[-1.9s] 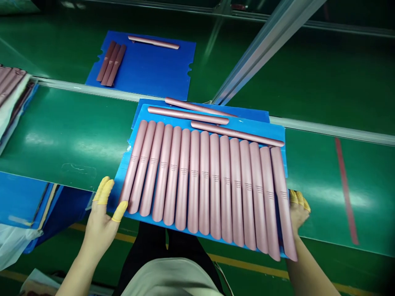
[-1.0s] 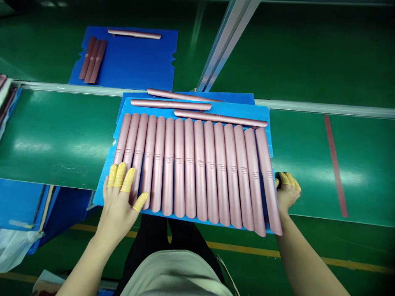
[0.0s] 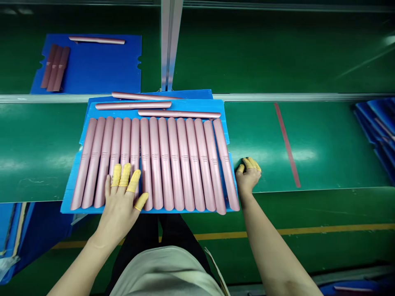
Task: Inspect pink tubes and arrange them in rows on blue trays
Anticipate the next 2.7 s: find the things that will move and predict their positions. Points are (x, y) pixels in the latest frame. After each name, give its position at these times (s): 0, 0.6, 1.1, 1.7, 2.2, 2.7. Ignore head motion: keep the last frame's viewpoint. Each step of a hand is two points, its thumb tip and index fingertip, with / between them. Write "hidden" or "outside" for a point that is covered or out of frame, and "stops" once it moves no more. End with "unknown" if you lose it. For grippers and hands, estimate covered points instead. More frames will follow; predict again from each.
light blue tray of pink tubes: (151, 158) (151, 158) (151, 158) (151, 158) (151, 158) (157, 168)
left hand: (144, 192)/(139, 171) (164, 190)/(161, 169) (174, 191)/(171, 170) (227, 217)/(232, 193) (106, 151)/(96, 135) (83, 135)/(86, 136)
right hand: (241, 166)/(241, 160) (243, 166)/(241, 160) (251, 167)/(247, 160) (233, 178)/(229, 166) (235, 174)/(235, 165) (229, 169)/(229, 163)

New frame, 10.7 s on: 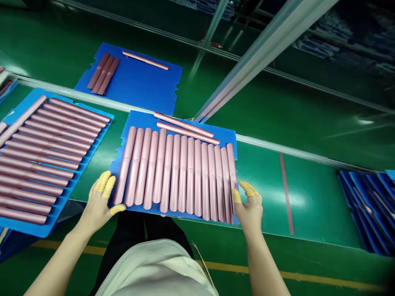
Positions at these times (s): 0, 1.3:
dark blue tray of pink tubes: (176, 169) (167, 168)
left hand: (124, 204)/(113, 179) (124, 150)/(118, 145)
right hand: (236, 190)/(239, 183) (244, 194)/(240, 188)

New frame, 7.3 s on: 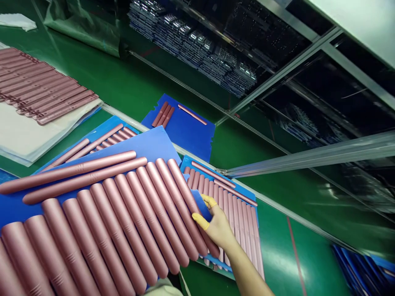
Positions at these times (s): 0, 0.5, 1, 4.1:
dark blue tray of pink tubes: (102, 226) (84, 227) (79, 207) (102, 180)
right hand: (194, 211)/(198, 195) (174, 184)/(176, 174) (157, 153)/(159, 147) (194, 262)/(182, 254)

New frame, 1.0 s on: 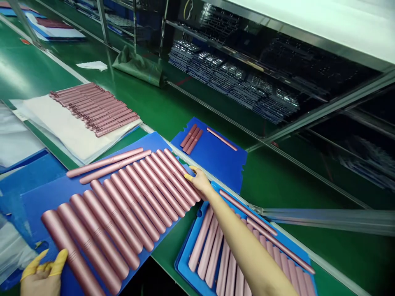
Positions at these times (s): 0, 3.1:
dark blue tray of pink tubes: (114, 214) (137, 193)
left hand: (68, 247)/(49, 244) (199, 200)/(196, 198)
right hand: (185, 174)/(187, 168) outside

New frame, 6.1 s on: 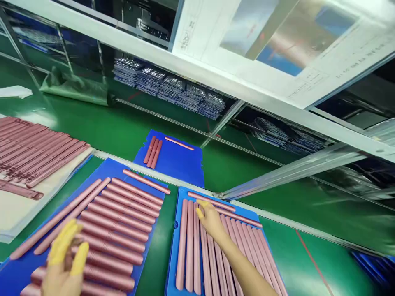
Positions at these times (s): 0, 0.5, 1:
pink tube: (157, 154) (157, 154) (166, 158)
right hand: (197, 207)/(194, 200) (153, 162)/(156, 161) (163, 178)/(164, 179)

